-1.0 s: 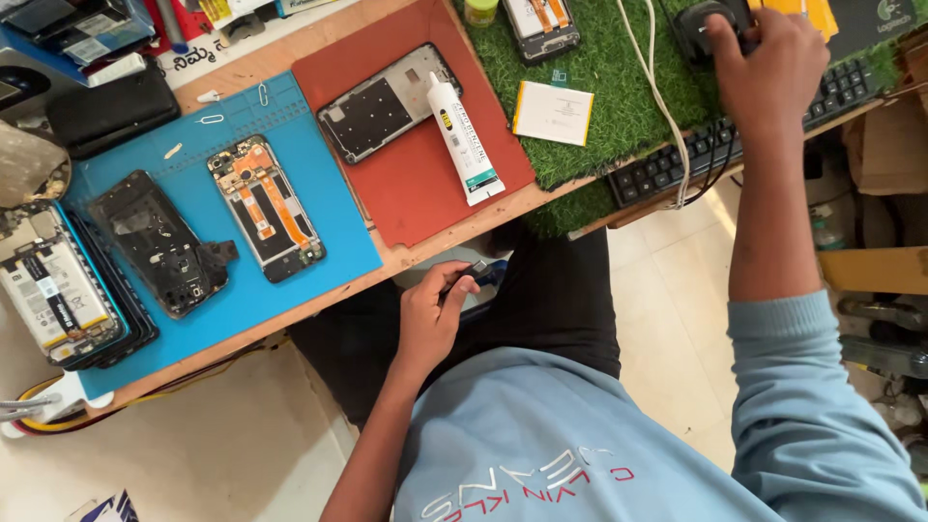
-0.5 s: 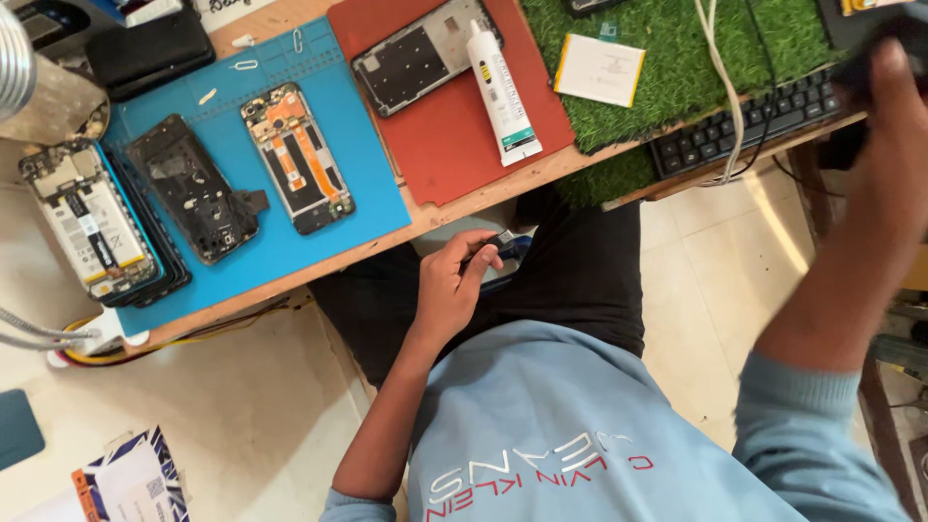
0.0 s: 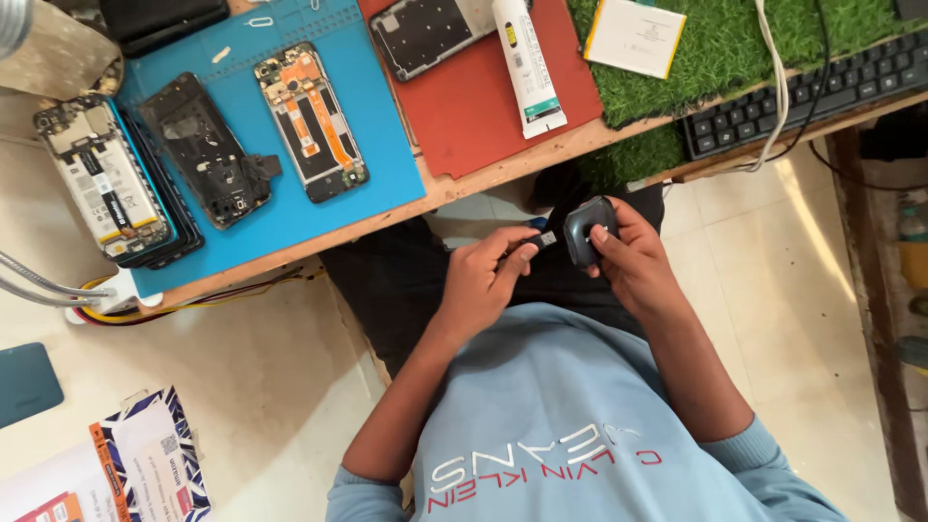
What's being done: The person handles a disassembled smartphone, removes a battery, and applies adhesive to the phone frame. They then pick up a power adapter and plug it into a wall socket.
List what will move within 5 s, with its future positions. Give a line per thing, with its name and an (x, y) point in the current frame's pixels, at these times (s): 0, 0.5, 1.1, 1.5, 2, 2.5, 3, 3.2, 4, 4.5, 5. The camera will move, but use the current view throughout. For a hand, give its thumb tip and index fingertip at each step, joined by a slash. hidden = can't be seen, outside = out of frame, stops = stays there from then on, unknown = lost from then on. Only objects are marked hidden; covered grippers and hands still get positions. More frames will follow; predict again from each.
dark rounded power adapter: (589, 232) (573, 232) (564, 249) (574, 246) (567, 243) stops
white and green adhesive tube: (528, 65) (528, 65) (528, 65) (528, 65) (528, 65) (548, 47) (619, 53) (595, 71) (205, 70) (76, 147) (198, 102)
gray and black phone frame: (439, 25) (439, 25) (439, 25) (439, 25) (439, 25) outside outside outside hidden hidden hidden
metal gooseneck lamp: (10, 23) (10, 23) (10, 23) (10, 23) (10, 23) (10, 23) (10, 23) (10, 23) outside outside (88, 141)
left hand: (531, 248)/(533, 233) (533, 244)/(530, 236) (516, 277)/(503, 247) (492, 276)/(481, 249) (442, 103)/(388, 23) (433, 60)/outside outside (370, 40)/outside (363, 67)/(361, 40) (361, 80)/(357, 48) (380, 67)/(378, 34)
right hand: (595, 228)/(583, 211) (565, 236)/(565, 208) (555, 258)/(567, 227) (581, 239)/(592, 218) (512, 80)/(542, 32) (546, 49)/(550, 21) (603, 74)/(621, 14) (573, 82)/(587, 38) (363, 57)/(353, 8) (190, 115)/(65, 50) (233, 109)/(63, 82)

